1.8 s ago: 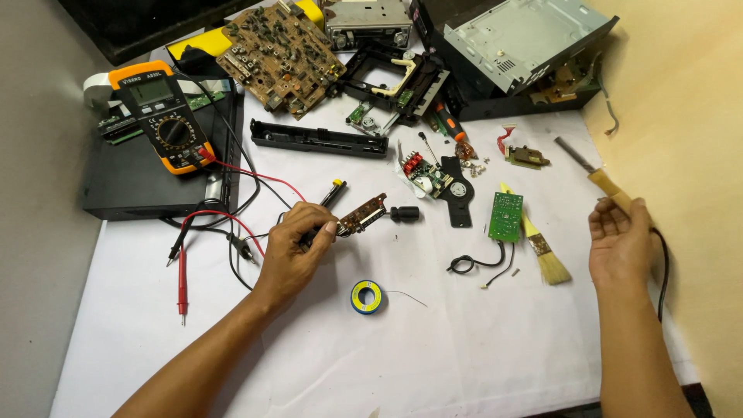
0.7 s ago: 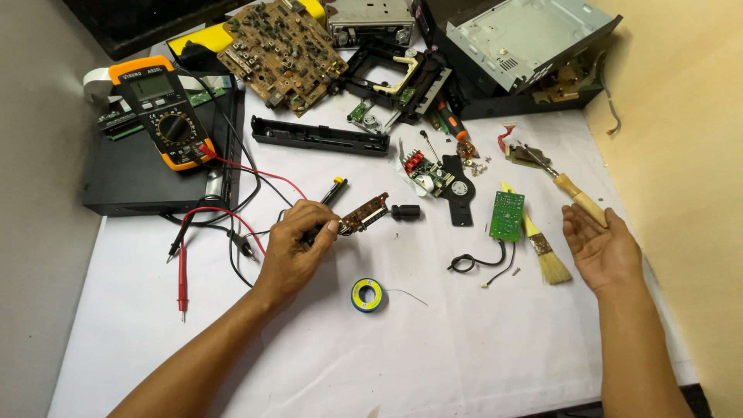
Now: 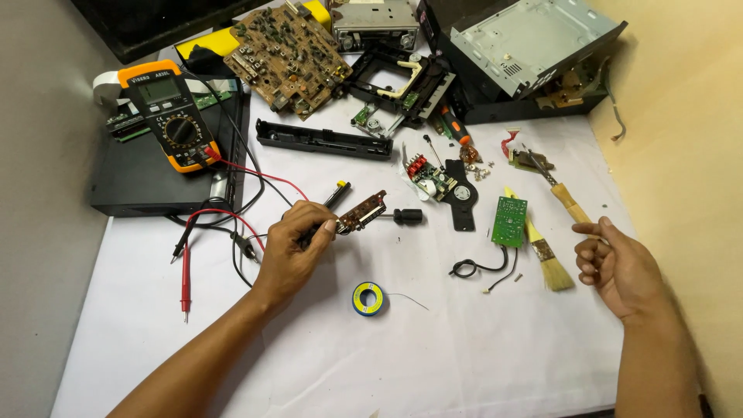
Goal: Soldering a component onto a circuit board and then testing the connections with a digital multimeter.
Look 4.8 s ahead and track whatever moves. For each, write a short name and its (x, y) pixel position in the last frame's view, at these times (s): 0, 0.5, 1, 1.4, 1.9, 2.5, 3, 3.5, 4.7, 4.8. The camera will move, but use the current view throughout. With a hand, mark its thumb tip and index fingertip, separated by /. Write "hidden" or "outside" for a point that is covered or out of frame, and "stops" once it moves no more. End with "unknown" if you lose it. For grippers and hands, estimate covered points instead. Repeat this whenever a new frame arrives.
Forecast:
small narrow circuit board with black wires: (362, 212) (361, 211) (378, 235) (381, 239) (384, 233) (385, 232) (386, 232) (389, 234) (317, 174) (298, 162)
left hand: (333, 222)/(334, 239) (327, 218)/(337, 226) (341, 228)/(353, 240) (341, 232)/(356, 238) (357, 244)/(358, 215) (359, 242)/(359, 215) (360, 242)/(361, 218) (361, 243)/(362, 220) (288, 192)/(279, 172) (270, 182)/(260, 161)
right hand: (603, 217)/(575, 230) (422, 222)/(421, 195) (406, 248)/(412, 209) (401, 248)/(403, 220) (407, 243)/(410, 217) (407, 242)/(410, 213) (408, 243)/(412, 213) (411, 245)/(416, 216) (421, 235)/(423, 210) (416, 239)/(415, 218)

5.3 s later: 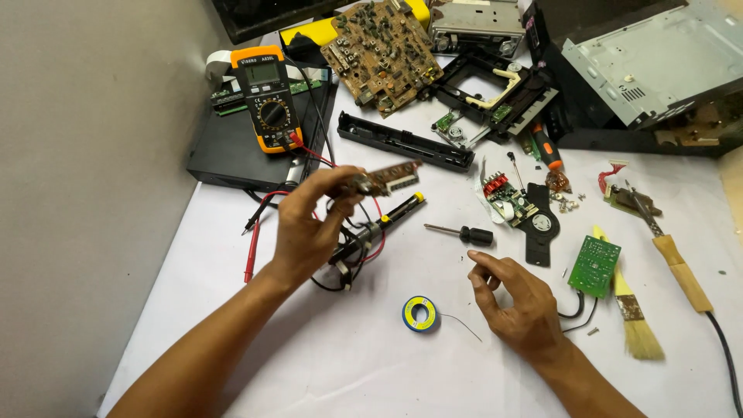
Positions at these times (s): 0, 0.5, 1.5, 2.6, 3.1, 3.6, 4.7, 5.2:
small narrow circuit board with black wires: (388, 179) (438, 220) (460, 268) (444, 275) stops
left hand: (353, 197)/(357, 172) (401, 240)/(407, 220) (426, 275)/(428, 257) (305, 228)/(321, 222) (268, 212)/(274, 193) (284, 189)/(297, 198) (197, 100)/(195, 114) (198, 107)/(207, 121)
right hand: (474, 276)/(475, 253) (475, 276)/(476, 253) (480, 274)/(490, 270) (477, 268)/(467, 257) (462, 255)/(454, 248) (466, 263)/(459, 255) (452, 257)/(449, 241) (414, 215)/(398, 207)

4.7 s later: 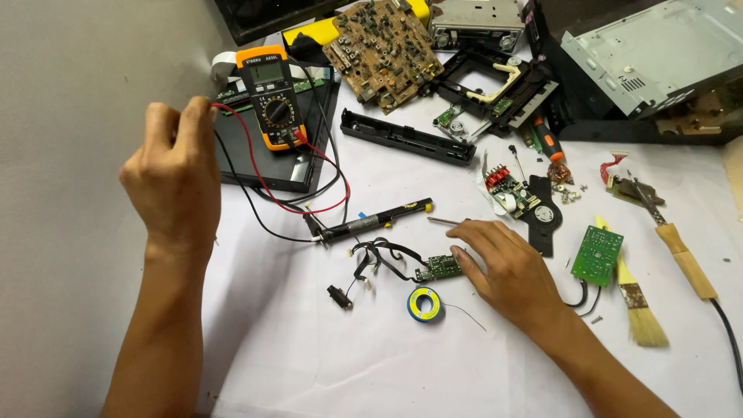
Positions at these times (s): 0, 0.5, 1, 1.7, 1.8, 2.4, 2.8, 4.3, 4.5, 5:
black and yellow desoldering pump: (375, 221) (379, 217) (423, 178) (439, 182) stops
red multimeter probe: hidden hidden (240, 218) (313, 224) (314, 220) (349, 225) (496, 153) (504, 252) stops
black multimeter probe: hidden hidden (208, 223) (343, 177) (344, 169) (332, 171) (378, 210) (421, 226) (423, 235) (418, 236)
left hand: (203, 99)/(201, 113) (204, 106)/(212, 120) (232, 119)/(244, 119) (334, 167)/(337, 128) (329, 163)/(329, 121) (318, 164)/(316, 113) (374, 202)/(393, 168) (429, 242)/(440, 213) (437, 252)/(445, 238) (432, 249)/(439, 241)
right hand: (454, 250)/(451, 234) (416, 209)/(400, 201) (449, 186)/(453, 179) (345, 197)/(349, 173) (355, 195)/(364, 165) (344, 213)/(343, 224) (498, 142)/(490, 149) (487, 250)/(493, 248) (487, 249)/(492, 249) (483, 251)/(487, 250)

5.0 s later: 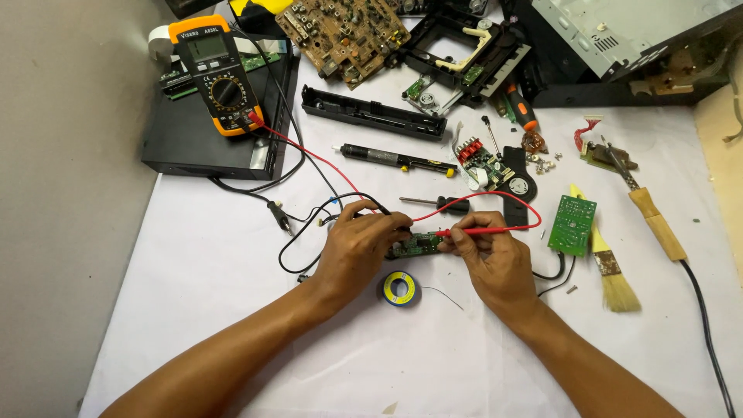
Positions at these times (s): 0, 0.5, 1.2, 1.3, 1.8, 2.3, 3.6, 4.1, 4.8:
left hand: (403, 231)/(410, 222) (393, 238)/(396, 224) (394, 232)/(396, 216) (393, 234)/(395, 221) (389, 237)/(394, 226) (394, 237)/(396, 225) (393, 230)/(393, 218) stops

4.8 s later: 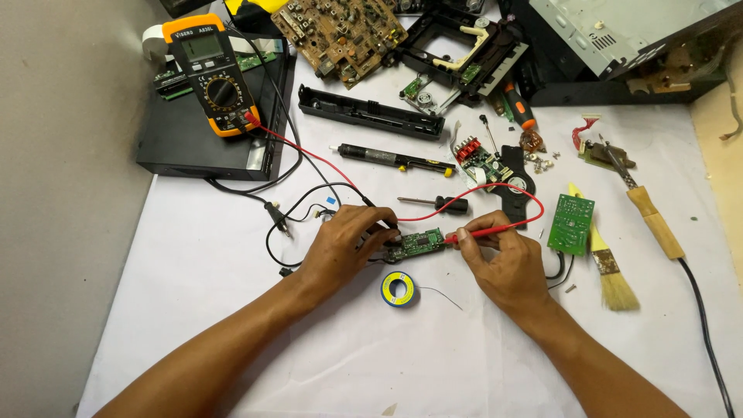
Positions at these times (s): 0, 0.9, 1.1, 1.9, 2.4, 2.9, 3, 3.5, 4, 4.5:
right hand: (460, 232)/(469, 232) (461, 233)/(468, 233) (460, 231)/(468, 233) (454, 237)/(465, 239) (450, 243)/(457, 239) (445, 247)/(452, 241) (443, 245)/(450, 240) (447, 240)/(456, 237) (467, 236)/(479, 234) (466, 241)/(480, 236)

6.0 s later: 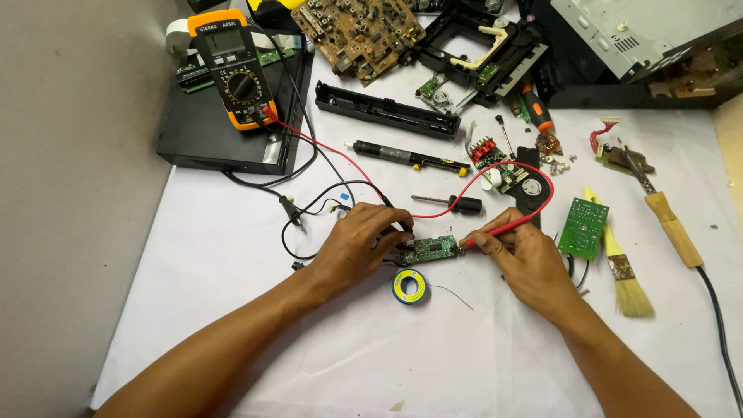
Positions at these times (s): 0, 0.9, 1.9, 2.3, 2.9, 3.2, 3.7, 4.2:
black multimeter probe: (394, 214) (394, 214) (389, 232) (390, 224) stops
right hand: (481, 231)/(486, 233) (475, 235)/(480, 238) (465, 244)/(469, 246) stops

